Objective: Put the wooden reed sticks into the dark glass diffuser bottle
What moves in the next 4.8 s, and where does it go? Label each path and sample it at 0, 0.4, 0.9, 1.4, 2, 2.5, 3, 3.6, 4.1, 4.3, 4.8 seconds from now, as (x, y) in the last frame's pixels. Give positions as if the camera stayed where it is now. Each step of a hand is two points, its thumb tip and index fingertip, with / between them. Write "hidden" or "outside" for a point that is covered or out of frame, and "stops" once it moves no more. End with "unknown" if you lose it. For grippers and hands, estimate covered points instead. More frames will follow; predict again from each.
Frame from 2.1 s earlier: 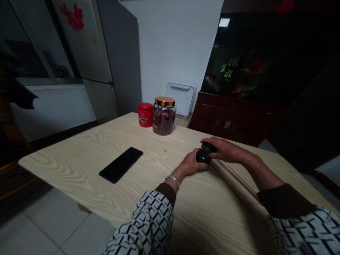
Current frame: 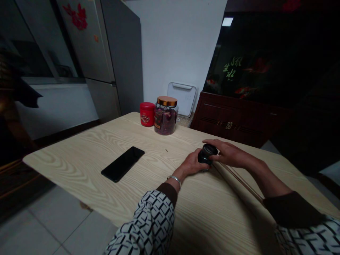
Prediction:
dark glass diffuser bottle: (204, 160) (205, 161) (204, 160) (210, 165) (210, 165) (210, 165) (204, 160) (204, 162) stops
dark round bottle cap: (210, 149) (210, 150) (209, 151) (213, 152) (213, 152) (213, 152) (208, 150) (208, 151) (208, 152) (208, 152) (213, 143)
left hand: (211, 168)/(207, 154) (211, 169)/(207, 154) (211, 170)/(207, 155) (206, 148)/(196, 156) (211, 101)/(204, 137) (202, 121)/(197, 147) (214, 168)/(207, 155) (210, 171)/(206, 158) stops
right hand: (207, 156)/(204, 140) (205, 151)/(208, 147) (205, 153)/(207, 144) (237, 151)/(238, 167) (327, 108)/(293, 146) (269, 126)/(255, 154) (202, 152)/(210, 148) (206, 157)/(208, 148) (206, 158)/(205, 148) (206, 160)/(205, 145) (212, 150)/(209, 138)

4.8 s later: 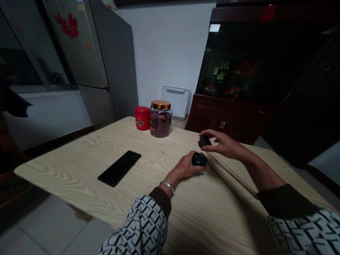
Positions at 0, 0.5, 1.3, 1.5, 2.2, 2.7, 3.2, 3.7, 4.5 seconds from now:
dark round bottle cap: (205, 142) (208, 183) (206, 186) stops
wooden reed stick: (237, 188) (237, 188) (221, 177) (223, 177) (227, 128) (214, 136) (211, 135) stops
wooden reed stick: hidden hidden hidden hidden hidden hidden hidden (229, 170) (249, 127)
right hand: (204, 148)/(201, 137) (206, 188)/(212, 179) (223, 176)/(221, 175) (223, 174)/(224, 175) (216, 139)/(218, 140) (207, 149)/(208, 150) (225, 157)/(225, 159) (232, 167)/(231, 168) (239, 134)/(241, 132)

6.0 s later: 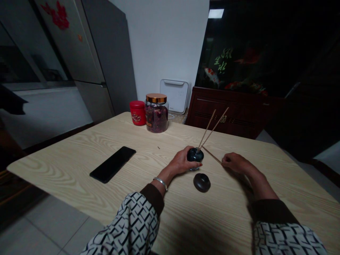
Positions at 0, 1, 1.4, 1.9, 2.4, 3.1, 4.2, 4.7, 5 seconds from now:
wooden reed stick: (224, 166) (232, 119) (210, 126) (210, 126) (210, 126) (210, 126) hidden hidden hidden
wooden reed stick: hidden hidden hidden (223, 165) (219, 153) (212, 126) hidden hidden hidden
wooden reed stick: hidden hidden hidden hidden hidden hidden (222, 168) (262, 118) (234, 120)
right hand: (223, 164)/(224, 165) (216, 134)/(218, 134) (204, 142)/(206, 145) (223, 165)/(223, 165) unknown

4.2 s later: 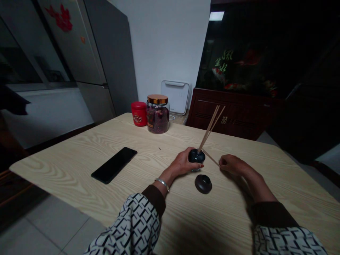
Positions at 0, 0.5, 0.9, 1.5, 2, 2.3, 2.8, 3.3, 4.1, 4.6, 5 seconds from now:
dark glass diffuser bottle: (196, 159) (196, 159) (196, 159) (196, 159) (196, 159) (196, 159) (196, 159) (196, 159) (199, 146) (202, 146) (202, 146)
wooden reed stick: (223, 169) (264, 120) (236, 122) hidden hidden hidden hidden hidden hidden hidden hidden
wooden reed stick: hidden (227, 174) (227, 174) (227, 174) (226, 172) (229, 132) (231, 120) (212, 130) hidden hidden hidden
left hand: (203, 167)/(198, 152) (203, 167)/(198, 152) (203, 167)/(198, 151) (203, 167)/(198, 152) (203, 167)/(198, 152) (203, 167)/(199, 152) (204, 167)/(198, 152) (203, 167)/(198, 151) (196, 161)/(191, 146) (195, 150)/(194, 135) (192, 100)/(193, 60)
right hand: (223, 168)/(221, 167) (254, 125)/(260, 125) (225, 131)/(228, 130) (225, 164)/(226, 165) (225, 169)/(225, 168) (230, 140)/(232, 139) (218, 134)/(222, 131) (203, 144)/(205, 144) (197, 146)/(199, 139) (223, 144)/(222, 133) (328, 91)/(325, 34)

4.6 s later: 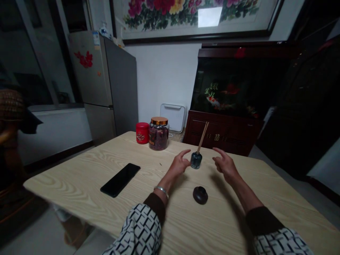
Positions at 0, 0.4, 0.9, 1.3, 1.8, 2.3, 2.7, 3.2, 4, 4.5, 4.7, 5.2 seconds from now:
dark glass diffuser bottle: (196, 160) (196, 160) (196, 160) (196, 160) (196, 162) (195, 172) stops
dark round bottle cap: (200, 195) (200, 195) (200, 195) (200, 195) (200, 195) (200, 195) (200, 195) (199, 194) (198, 160) stops
bunch of wooden reed sticks: (203, 137) (203, 137) (203, 137) (203, 137) (203, 137) (223, 137) (222, 178) (226, 185) stops
left hand: (192, 163)/(190, 150) (188, 130)/(187, 106) (188, 141)/(186, 119) (188, 152)/(189, 145) (193, 174)/(189, 159) (199, 179)/(196, 165) stops
right hand: (213, 158)/(213, 149) (251, 128)/(248, 100) (240, 143)/(235, 122) (213, 149)/(209, 145) (193, 163)/(197, 156) (212, 141)/(208, 147) (225, 181)/(225, 183) (202, 203)/(197, 188) (196, 163)/(200, 157) (191, 167)/(198, 156) (194, 170)/(197, 151) (201, 156)/(201, 156)

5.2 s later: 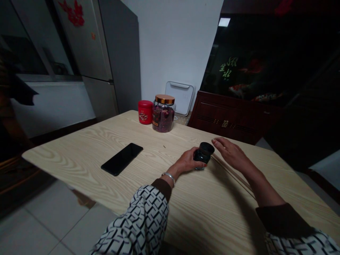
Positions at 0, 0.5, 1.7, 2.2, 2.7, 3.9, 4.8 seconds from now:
dark glass diffuser bottle: (201, 159) (200, 159) (200, 159) (205, 169) (246, 193) (204, 166) (203, 167)
dark round bottle cap: (207, 148) (206, 149) (206, 149) (210, 156) (249, 171) (209, 154) (208, 157)
left hand: (206, 166)/(203, 151) (205, 166)/(204, 152) (205, 166)/(204, 152) (189, 160)/(190, 150) (259, 12)/(227, 83) (212, 174)/(210, 157) (211, 173)/(209, 159)
right hand: (213, 142)/(211, 143) (208, 151)/(208, 137) (200, 153)/(208, 142) (204, 161)/(207, 152) outside (203, 156)/(209, 151) (209, 165)/(200, 145)

